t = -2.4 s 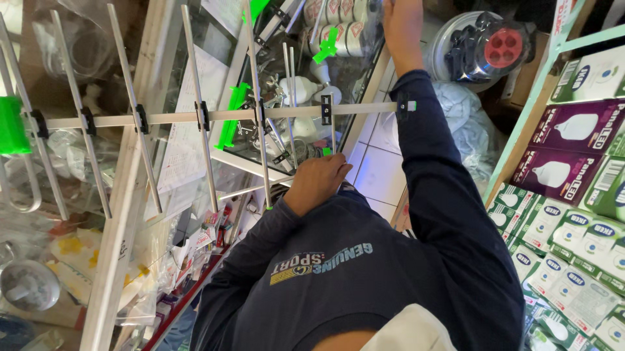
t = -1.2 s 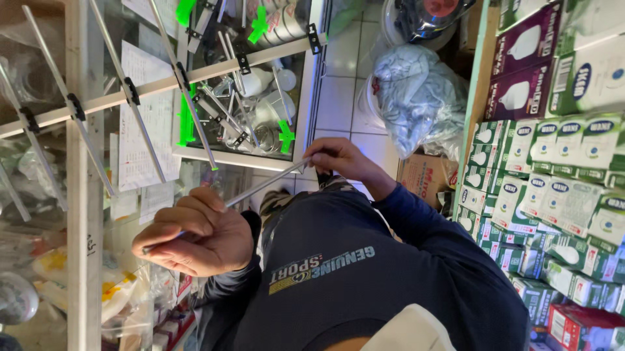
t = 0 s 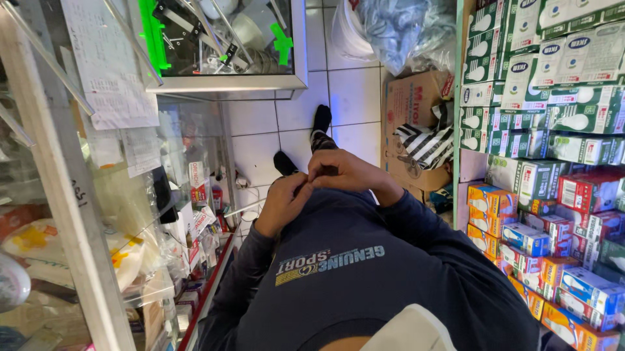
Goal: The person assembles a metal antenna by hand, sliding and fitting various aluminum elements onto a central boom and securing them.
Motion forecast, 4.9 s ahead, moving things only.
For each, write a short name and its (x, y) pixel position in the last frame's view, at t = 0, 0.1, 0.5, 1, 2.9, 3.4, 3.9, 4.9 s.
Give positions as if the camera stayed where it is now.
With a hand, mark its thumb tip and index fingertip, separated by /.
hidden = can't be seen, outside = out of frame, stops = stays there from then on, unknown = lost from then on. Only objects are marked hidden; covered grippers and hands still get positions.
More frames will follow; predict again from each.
long aluminum rod: (259, 203) (260, 205) (273, 197) (250, 182) (196, 85) (193, 78) (185, 81) (259, 5)
left hand: (312, 185)/(307, 185) (314, 185)/(309, 186) (323, 166)/(321, 168) (312, 158)/(313, 155) (231, 30)/(232, 35) (229, 23)/(231, 31) (225, 26)/(224, 25) outside
right hand: (315, 184)/(312, 178) (316, 183)/(314, 178) (325, 166)/(324, 163) (317, 155)/(317, 154) unknown

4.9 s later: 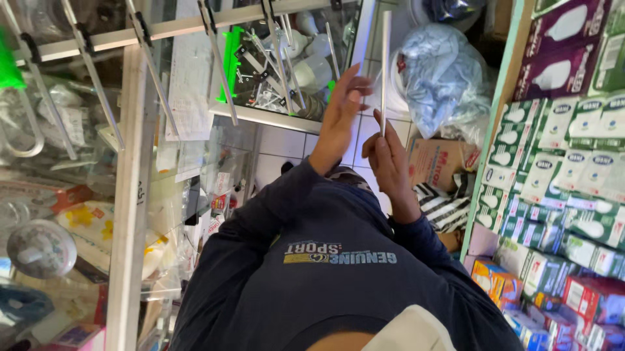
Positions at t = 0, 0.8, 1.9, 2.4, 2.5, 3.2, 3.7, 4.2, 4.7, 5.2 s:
aluminum antenna boom with cross elements: (140, 31) outside outside outside outside outside outside outside outside outside
long aluminum rod: (384, 98) (344, 76) (347, 82) (349, 82) (348, 83) (346, 77) (344, 78) (341, 83) (338, 78) (337, 74)
left hand: (354, 94)/(357, 65) outside outside outside outside outside outside outside outside outside
right hand: (381, 137)/(377, 114) (349, 121)/(353, 92) (350, 123)/(355, 94) (356, 116)/(357, 89) (351, 123)/(355, 95) (352, 125)/(357, 94) (354, 116)/(349, 91) (347, 133)/(350, 109) (343, 127)/(346, 104) (349, 121)/(338, 101)

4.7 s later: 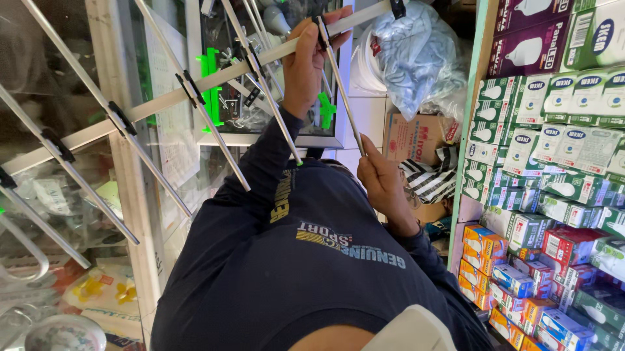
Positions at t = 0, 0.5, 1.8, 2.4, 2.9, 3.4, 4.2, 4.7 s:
aluminum antenna boom with cross elements: (189, 89) (190, 92) (181, 93) (181, 93) (181, 96) (176, 93) (183, 100) (176, 101)
long aluminum rod: (349, 109) (350, 108) (338, 105) (342, 103) (342, 103) (339, 100) (335, 91) (323, 76)
left hand: (308, 30)/(333, 17) (306, 31)/(332, 20) (294, 23)/(322, 23) (299, 21)/(329, 20) (296, 23)/(326, 22) (293, 19)/(320, 17) (299, 31)/(327, 28) (291, 30)/(322, 29)
right hand: (363, 160)/(361, 134) (371, 157)/(354, 134) (355, 153)/(341, 140) (358, 150)/(341, 138) (359, 150)/(345, 136) (359, 146)/(341, 138) (363, 149)/(345, 154) (354, 158)/(341, 152)

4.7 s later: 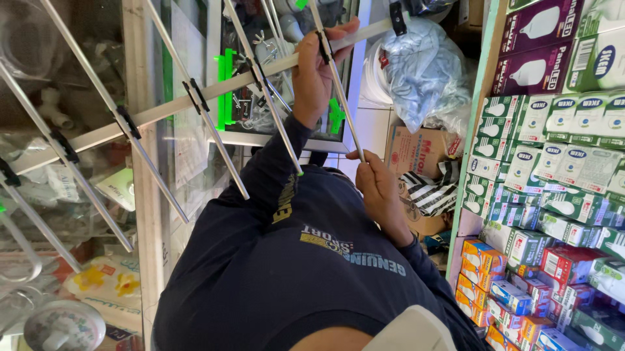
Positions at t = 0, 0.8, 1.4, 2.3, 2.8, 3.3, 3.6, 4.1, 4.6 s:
aluminum antenna boom with cross elements: (195, 97) (201, 96) (199, 100) (183, 121) (186, 125) (169, 120) (194, 109) stops
long aluminum rod: (338, 83) (332, 59) (330, 54) (315, 67) (307, 63) (313, 80) stops
short aluminum rod: hidden hidden hidden (342, 95) (342, 95) (342, 95) (342, 95) (342, 95) (401, 99)
left hand: (309, 37)/(339, 38) (315, 43)/(343, 43) (314, 44)/(342, 44) (295, 53)/(327, 51) (290, 52)/(321, 51) (275, 44)/(299, 26) (265, 92)/(289, 66) (293, 147)/(296, 143) (276, 132)/(279, 133)
right hand: (362, 164)/(349, 157) (353, 126)/(339, 121) (351, 122)/(335, 114) (351, 153)/(335, 161) (348, 147)/(329, 152) (379, 131)/(364, 131) (388, 124)/(376, 125) (351, 99)/(350, 84) (341, 73)/(343, 67)

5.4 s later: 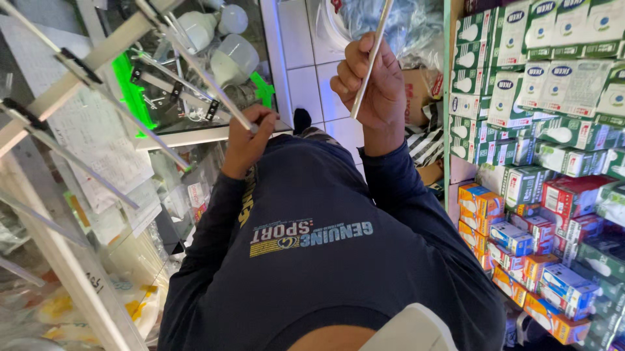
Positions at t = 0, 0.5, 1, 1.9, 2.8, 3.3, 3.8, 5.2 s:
aluminum antenna boom with cross elements: (24, 119) (24, 119) (24, 119) (24, 119) (10, 161) (2, 172) outside outside
short aluminum rod: (372, 57) (503, 21) (477, 18) (349, 35) (193, 47) (195, 40) (181, 39) hidden
left hand: (272, 118)/(274, 119) (336, 111)/(336, 110) (336, 108)/(336, 107) (292, 114)/(294, 112) outside outside outside (213, 71)/(217, 48)
right hand: (382, 62)/(367, 47) (453, 38)/(454, 7) (441, 26)/(440, 7) (368, 25)/(345, 22) (272, 54)/(263, 25) (275, 47)/(261, 17) (271, 48)/(256, 21) (220, 44)/(216, 29)

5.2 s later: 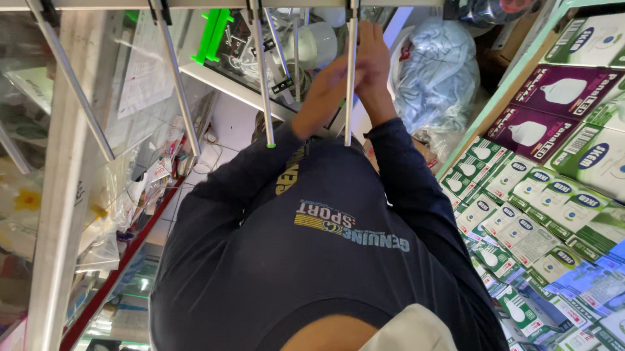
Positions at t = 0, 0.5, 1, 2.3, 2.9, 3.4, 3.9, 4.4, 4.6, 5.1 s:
aluminum antenna boom with cross elements: (159, 6) (159, 6) (159, 6) outside outside outside outside outside outside outside
short aluminum rod: hidden hidden hidden (434, 67) (436, 60) (444, 58) (442, 59) (445, 73) (444, 73) (456, 76)
left hand: (357, 75)/(371, 59) (287, 72)/(298, 60) (271, 83)/(281, 73) (415, 19)/(426, 32) (428, 8)/(454, 18) (433, 8)/(460, 18) (429, 14)/(449, 26) (442, 15)/(470, 20) (444, 13)/(470, 23) (458, 37)/(483, 43)

